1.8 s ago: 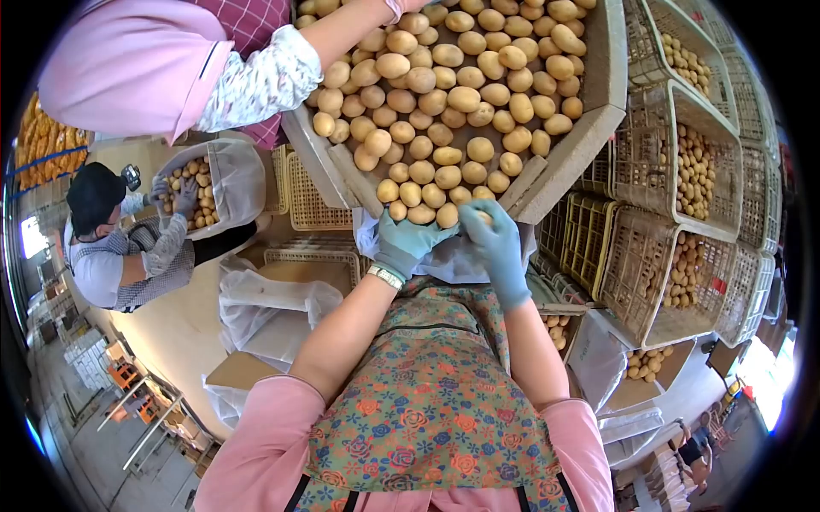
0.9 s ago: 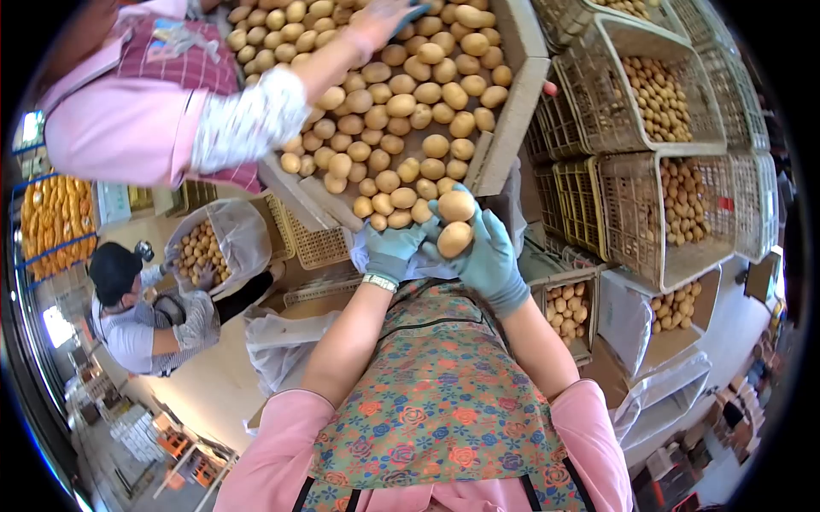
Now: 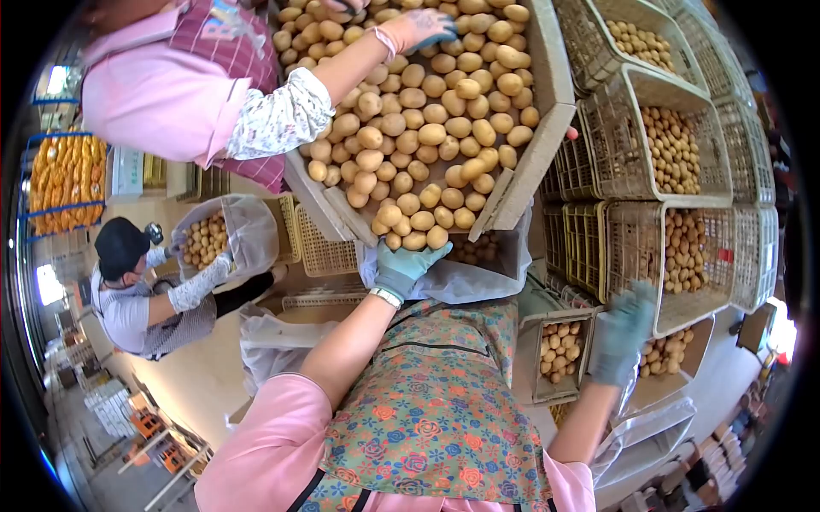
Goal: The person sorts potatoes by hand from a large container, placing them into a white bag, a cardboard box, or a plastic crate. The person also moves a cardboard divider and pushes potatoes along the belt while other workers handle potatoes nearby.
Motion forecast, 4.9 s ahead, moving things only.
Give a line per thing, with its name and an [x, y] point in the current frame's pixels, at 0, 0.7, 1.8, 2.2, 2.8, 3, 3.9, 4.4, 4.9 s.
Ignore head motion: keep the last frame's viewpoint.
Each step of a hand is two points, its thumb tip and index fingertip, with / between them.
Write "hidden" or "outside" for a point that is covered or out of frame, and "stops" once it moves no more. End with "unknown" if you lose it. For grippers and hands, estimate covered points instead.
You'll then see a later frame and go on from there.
yellow potato: hidden hidden [420, 257] [400, 257] hidden hidden hidden hidden hidden
left hand: [420, 231]/[423, 212] [375, 223]/[403, 208] [382, 228]/[412, 222] [382, 230]/[408, 220] [380, 236]/[397, 222] [381, 229]/[406, 215] [403, 238]/[411, 227] [385, 230]/[422, 215] [391, 236]/[411, 215]
right hand: [644, 297]/[639, 283] [414, 185]/[408, 163] [409, 267]/[412, 234] [389, 281]/[392, 239] [384, 236]/[376, 218] [417, 210]/[413, 178] [473, 230]/[468, 214] [471, 227]/[468, 212] [430, 238]/[414, 219]

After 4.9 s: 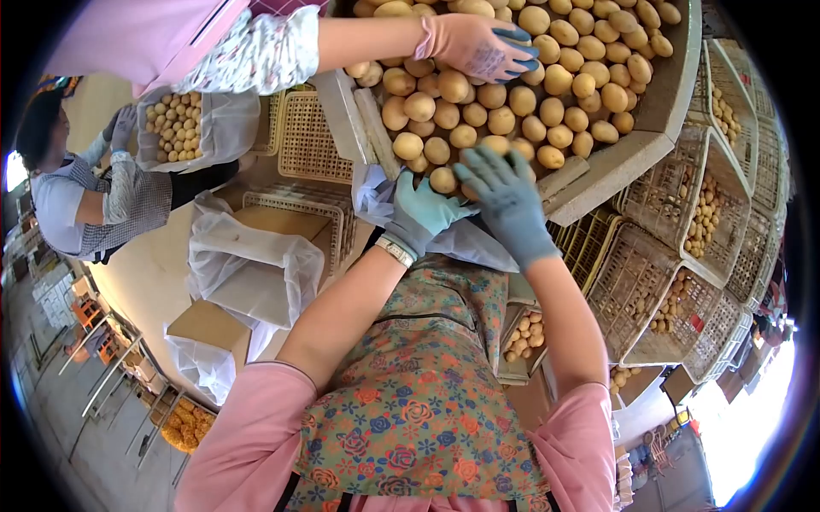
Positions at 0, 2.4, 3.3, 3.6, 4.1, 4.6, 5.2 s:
yellow potato: hidden [467, 270] [533, 292] [534, 292] hidden hidden hidden
right hand: [472, 196]/[462, 168] [473, 267]/[470, 252] [556, 276]/[514, 267] [557, 276]/[521, 273] [502, 258]/[499, 240] [465, 224]/[464, 194] [476, 152]/[510, 113]

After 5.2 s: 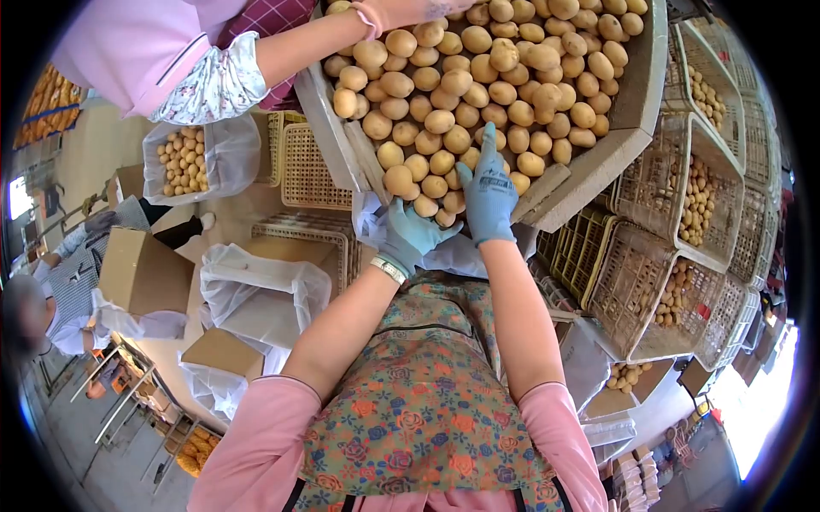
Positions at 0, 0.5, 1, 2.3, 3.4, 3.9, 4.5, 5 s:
yellow potato: hidden [483, 223] [522, 324] hidden hidden hidden hidden hidden
yellow potato: hidden hidden hidden hidden hidden [501, 258] [559, 322] [545, 328]
left hand: [399, 184]/[438, 178] [401, 189]/[434, 184] [403, 184]/[438, 174] [408, 197]/[430, 185] [406, 187]/[440, 180] [411, 191]/[451, 193] [461, 227]/[468, 195] [483, 228]/[469, 191]
right hand: [462, 171]/[489, 131] [513, 219]/[482, 197] [512, 325]/[526, 305] [445, 206]/[441, 178] [437, 177]/[449, 140] [503, 284]/[508, 224] [584, 332]/[569, 303] [571, 322]/[554, 306]

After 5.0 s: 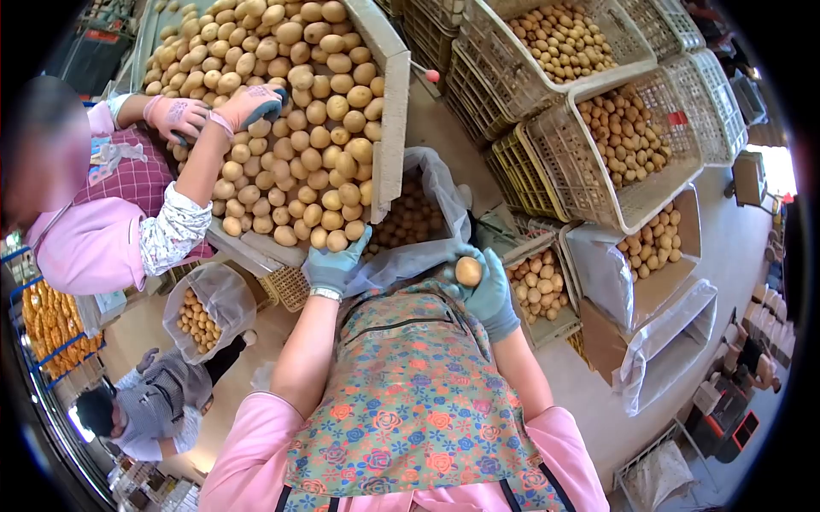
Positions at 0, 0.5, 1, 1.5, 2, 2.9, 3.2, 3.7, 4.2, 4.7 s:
yellow potato: [469, 271] [411, 249] hidden hidden hidden hidden hidden hidden hidden hidden
yellow potato: hidden hidden hidden hidden [331, 212] [303, 264] [407, 252] hidden hidden hidden
left hand: [368, 233]/[346, 216] [323, 237]/[329, 219] [314, 251]/[330, 231] [305, 248]/[325, 225] [304, 250]/[327, 225] [309, 253]/[321, 238] [307, 242]/[325, 220] [319, 246]/[332, 233] [304, 249]/[328, 224] [299, 246]/[320, 223]
right hand: [492, 247]/[461, 247] [418, 244]/[410, 235] [284, 255]/[272, 235] [343, 200]/[326, 181] [328, 200]/[326, 200] [304, 272]/[294, 242] [420, 232]/[402, 233] [529, 190]/[535, 172] [324, 154]/[325, 147] [303, 229]/[303, 199]

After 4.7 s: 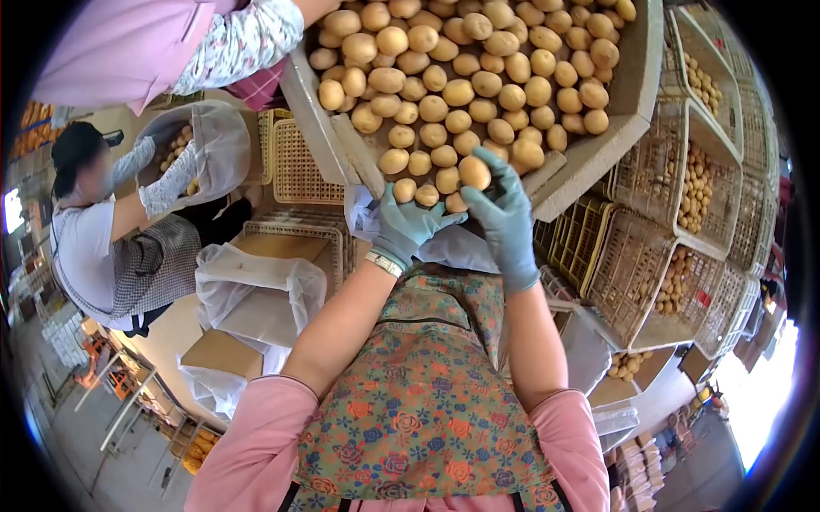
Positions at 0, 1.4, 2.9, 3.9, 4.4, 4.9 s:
yellow potato: [474, 173] [512, 251] hidden hidden hidden hidden
yellow potato: hidden hidden hidden [432, 171] [432, 171] [445, 260]
right hand: [464, 188]/[477, 151] [520, 242]/[507, 232] [519, 294]/[535, 275] [456, 209]/[456, 177] [450, 202]/[448, 180] [445, 270]/[456, 242]

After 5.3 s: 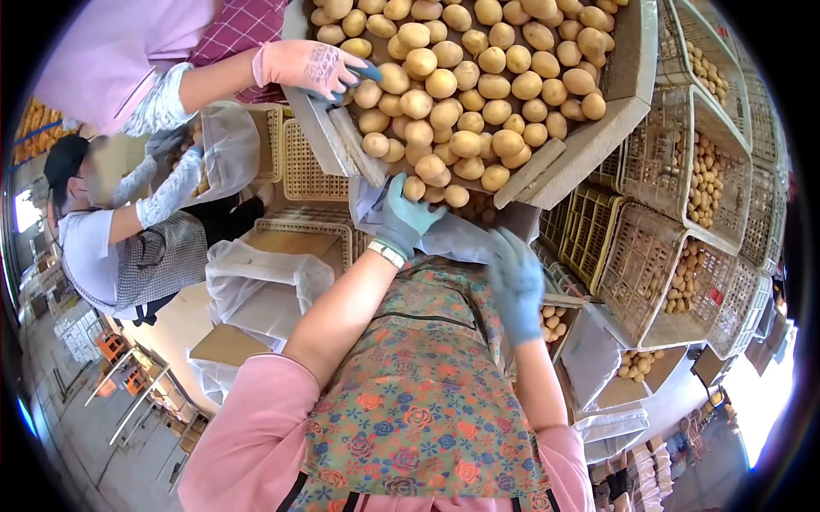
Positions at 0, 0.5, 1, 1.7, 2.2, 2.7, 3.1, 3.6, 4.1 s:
left hand: [410, 175]/[426, 168] [391, 169]/[428, 158] [406, 177]/[437, 167] [408, 180]/[428, 167] [394, 174]/[420, 168] [395, 169]/[435, 163] [404, 165]/[437, 154] [403, 162]/[435, 151] [408, 160]/[438, 147]
right hand: [495, 261]/[499, 237] [455, 184]/[458, 151] [415, 178]/[420, 159] [443, 189]/[447, 165] [431, 130]/[428, 106] [420, 108]/[419, 96] [457, 118]/[449, 103] [584, 261]/[571, 258] [642, 348]/[638, 341]

